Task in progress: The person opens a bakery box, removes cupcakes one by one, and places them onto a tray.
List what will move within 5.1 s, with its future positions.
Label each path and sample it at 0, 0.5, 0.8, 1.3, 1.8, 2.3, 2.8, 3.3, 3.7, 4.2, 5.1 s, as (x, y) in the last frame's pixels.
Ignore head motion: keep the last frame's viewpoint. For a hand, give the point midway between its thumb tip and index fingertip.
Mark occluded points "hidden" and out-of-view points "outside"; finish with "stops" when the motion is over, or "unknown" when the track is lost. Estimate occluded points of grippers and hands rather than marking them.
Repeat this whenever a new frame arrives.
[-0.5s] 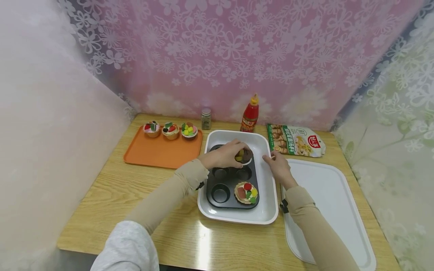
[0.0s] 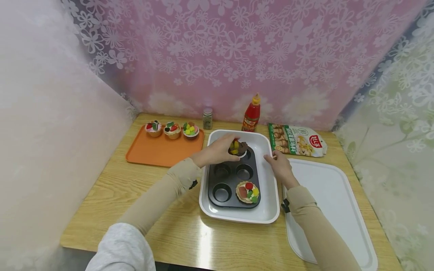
chocolate cupcake with yellow topping: (237, 148) (220, 138) (206, 135) (182, 137) (162, 139) (157, 141) stops
left hand: (244, 148) (226, 138) (213, 135) (189, 136) (169, 137) (164, 139) (163, 139) (177, 129) (209, 128) (232, 136) (259, 169)

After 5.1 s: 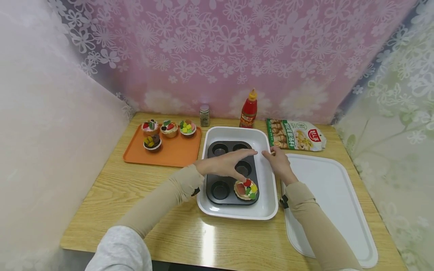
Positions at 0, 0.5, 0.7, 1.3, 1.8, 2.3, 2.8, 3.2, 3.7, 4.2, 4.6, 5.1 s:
cream cupcake with red, yellow and green toppings: (246, 190) (246, 190) (246, 190) (248, 191) (247, 191) (248, 189) (250, 184) (246, 171) (224, 146) (195, 135) (184, 138) (177, 140)
left hand: (256, 166) (258, 183) (257, 188) (254, 192) (254, 192) (254, 191) (257, 186) (252, 172) (230, 146) (202, 137) (192, 138) (186, 139)

